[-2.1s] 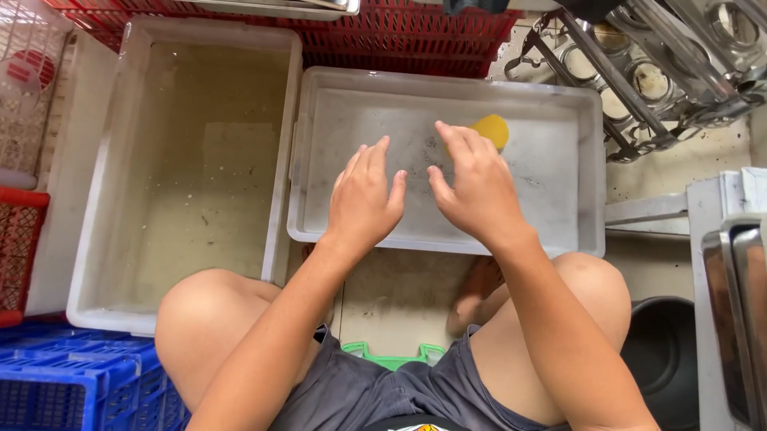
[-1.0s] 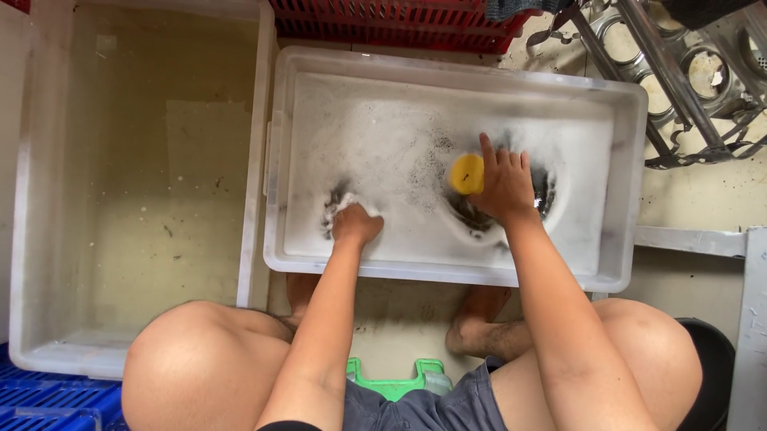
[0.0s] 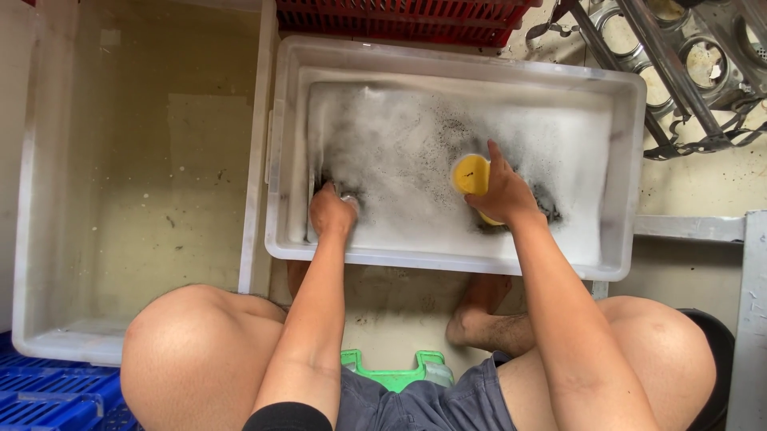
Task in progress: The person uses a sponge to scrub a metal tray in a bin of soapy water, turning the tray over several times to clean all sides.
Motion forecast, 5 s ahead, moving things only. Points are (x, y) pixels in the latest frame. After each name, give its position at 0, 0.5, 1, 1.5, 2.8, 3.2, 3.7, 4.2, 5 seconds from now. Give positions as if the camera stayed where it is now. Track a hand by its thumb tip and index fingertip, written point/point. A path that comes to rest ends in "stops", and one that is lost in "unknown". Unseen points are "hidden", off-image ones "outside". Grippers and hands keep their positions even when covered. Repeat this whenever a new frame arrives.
yellow sponge: (481, 188) (479, 206) (472, 220) (470, 223) (494, 211) (488, 213) (509, 219) (481, 223) (477, 193)
rectangular metal tray: hidden (397, 167) (391, 166) (393, 166) (394, 158) (395, 161) (396, 160) (365, 165) (351, 157)
left hand: (349, 203)/(336, 193) (349, 197)/(347, 190) (349, 194)/(351, 197) (358, 193)/(356, 193) (350, 192)/(344, 156) (358, 203)/(349, 154) (353, 191)/(336, 134) (314, 214)/(287, 144) (305, 196)/(291, 130)
right hand: (468, 200)/(491, 144) (469, 210)/(492, 152) (465, 219)/(485, 158) (463, 221)/(483, 160) (490, 206)/(516, 161) (476, 200)/(507, 157) (486, 199)/(518, 156) (461, 204)/(487, 153) (470, 195)/(492, 153)

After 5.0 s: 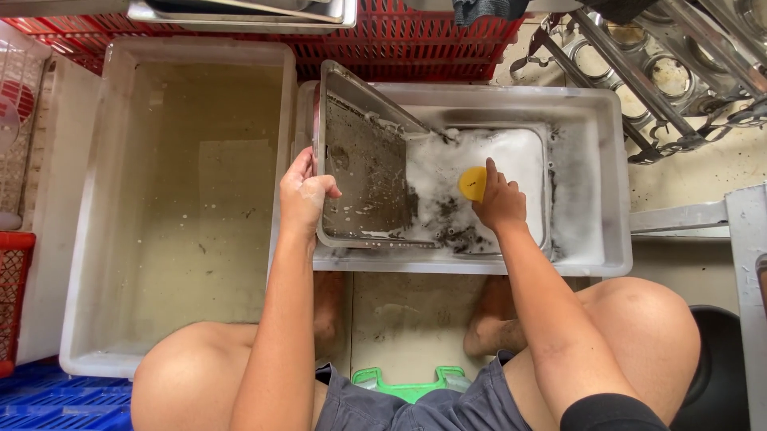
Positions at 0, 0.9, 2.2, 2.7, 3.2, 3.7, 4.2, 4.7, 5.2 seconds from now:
yellow sponge: (479, 190) (475, 196) (481, 209) (484, 208) (484, 209) (480, 192) (463, 204) (408, 191) (352, 199)
left hand: (333, 198)/(319, 147) (343, 169)/(318, 155) (345, 166)/(317, 155) (346, 164)/(320, 153) (346, 165)/(320, 154) (325, 143)/(325, 152) (326, 137)/(321, 146) stops
right hand: (475, 203)/(492, 164) (461, 198)/(500, 161) (472, 185)/(497, 162) (470, 186)/(502, 163) (471, 190)/(502, 164) (475, 198)/(496, 158) (455, 211)/(474, 174) (394, 182)/(422, 148) (342, 196)/(363, 155)

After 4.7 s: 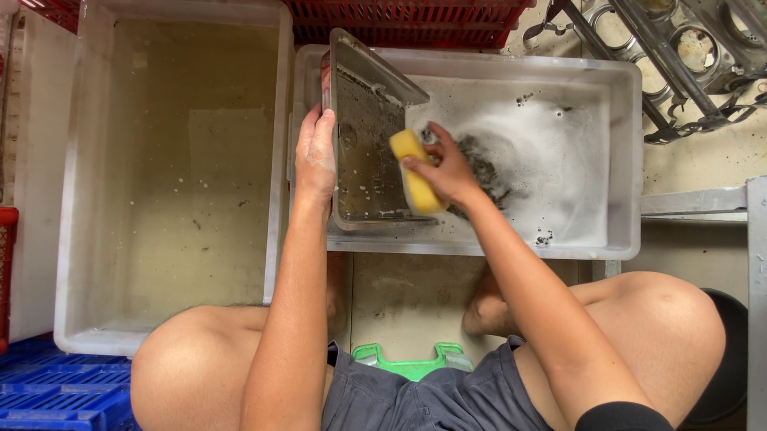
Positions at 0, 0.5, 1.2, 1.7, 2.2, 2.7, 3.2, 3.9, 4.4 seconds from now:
yellow sponge: (416, 171) (357, 179) (342, 113) (373, 142) (350, 95) (407, 157) (415, 171) (415, 172) (409, 176)
left hand: (333, 110)/(324, 107) (327, 108)/(318, 106) (318, 110)/(316, 109) (321, 120)/(320, 120) (330, 104)/(321, 111) (329, 103)/(322, 111) (351, 113)/(322, 111) stops
right hand: (401, 161)/(431, 125) (346, 176)/(368, 132) (332, 111)/(356, 81) (369, 128)/(394, 116) (345, 96)/(372, 76) (407, 146)/(428, 137) (415, 163)/(432, 151) (415, 166)/(434, 143) (410, 153)/(430, 145)

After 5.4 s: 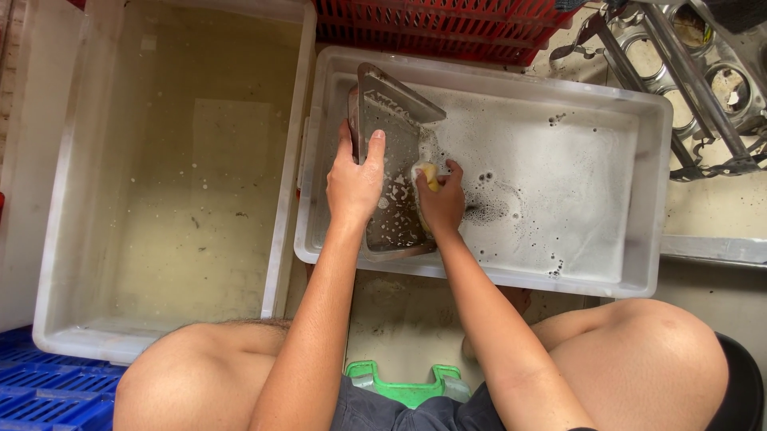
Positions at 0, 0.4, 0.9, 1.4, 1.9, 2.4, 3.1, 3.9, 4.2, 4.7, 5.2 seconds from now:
yellow sponge: (427, 189) (424, 191) (427, 191) (429, 201) (504, 211) (534, 215) (572, 221) (606, 189) (610, 172) (548, 200) (539, 194)
rectangular metal tray: (393, 164) (394, 165) (392, 164) (397, 167) (416, 181) (446, 167) (478, 175) (476, 167) (457, 180) (456, 174) (446, 174)
left hand: (378, 132)/(344, 126) (379, 133)/(345, 126) (378, 135)/(345, 125) (381, 161)/(346, 128) (389, 211)/(340, 122) (383, 256)/(366, 134) (370, 226)/(372, 181) (390, 194)/(369, 176) (340, 192)/(356, 213) (353, 229)/(366, 247) (371, 233)/(358, 247)
right hand: (417, 175)/(446, 164) (430, 170)/(448, 164) (415, 186)/(445, 166) (423, 199)/(453, 167) (510, 202)/(540, 198) (542, 204)/(543, 193) (553, 205)/(580, 195) (584, 180)/(617, 162) (596, 158)/(636, 149) (515, 187)/(549, 172) (506, 187)/(546, 165)

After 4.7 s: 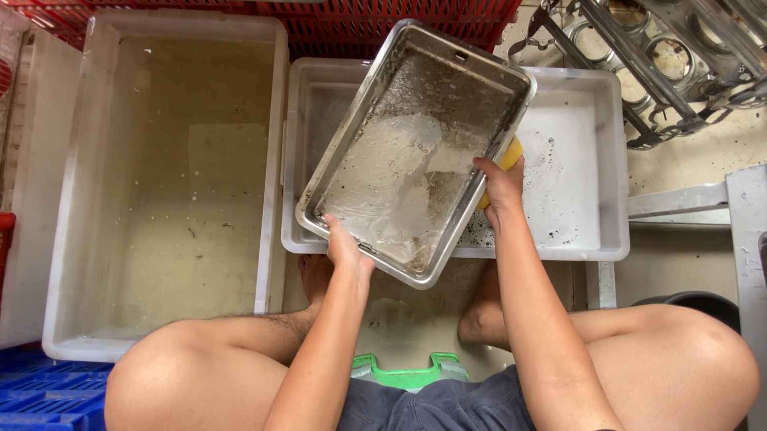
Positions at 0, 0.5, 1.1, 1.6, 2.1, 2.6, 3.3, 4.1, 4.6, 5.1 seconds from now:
yellow sponge: (503, 168) (496, 166) (497, 195) (498, 164) (351, 176) (319, 213) (324, 195) (301, 199) (307, 175) (296, 195)
rectangular metal tray: (416, 153) (411, 157) (405, 154) stops
left hand: (326, 210)/(345, 232) (348, 218)/(340, 236) (316, 186)/(308, 199) (277, 199)/(303, 185) (286, 197)/(304, 190) (295, 198)/(311, 192) (296, 199)/(311, 193) (290, 204)/(312, 196) (287, 197)/(314, 187) (285, 196)/(306, 192)
right hand: (471, 158)/(502, 144) (465, 162)/(500, 139) (480, 194)/(503, 172) (508, 141)/(532, 137) (351, 185)/(347, 149) (335, 223)/(313, 189) (326, 199)/(327, 178) (308, 202)/(294, 176) (316, 177)/(306, 150) (308, 194)/(294, 170)

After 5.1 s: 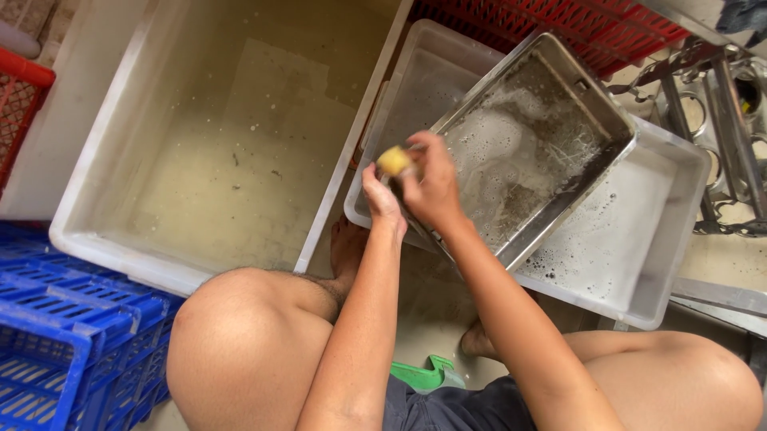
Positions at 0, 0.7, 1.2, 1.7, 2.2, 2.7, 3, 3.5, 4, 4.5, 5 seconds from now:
yellow sponge: (397, 166) (413, 153) (395, 173) (398, 175) (424, 160) (429, 143) (431, 148) (445, 140) (426, 178) (437, 146) (478, 82)
left hand: (371, 160)/(386, 161) (370, 161)/(397, 162) (372, 163)/(390, 164) (368, 164)/(392, 167) (366, 164)/(398, 171) (373, 158)/(405, 167) (369, 161)/(400, 173) (386, 156)/(400, 173) (402, 155)/(398, 179) (418, 185)/(402, 180) (414, 182)/(406, 189)
right hand: (406, 169)/(409, 140) (423, 156)/(431, 129) (405, 179)/(403, 148) (409, 178)/(404, 149) (433, 155)/(432, 126) (438, 149)/(441, 115) (436, 148)/(440, 115) (450, 134)/(459, 108) (424, 175)/(430, 140) (441, 140)/(437, 115) (485, 71)/(486, 45)

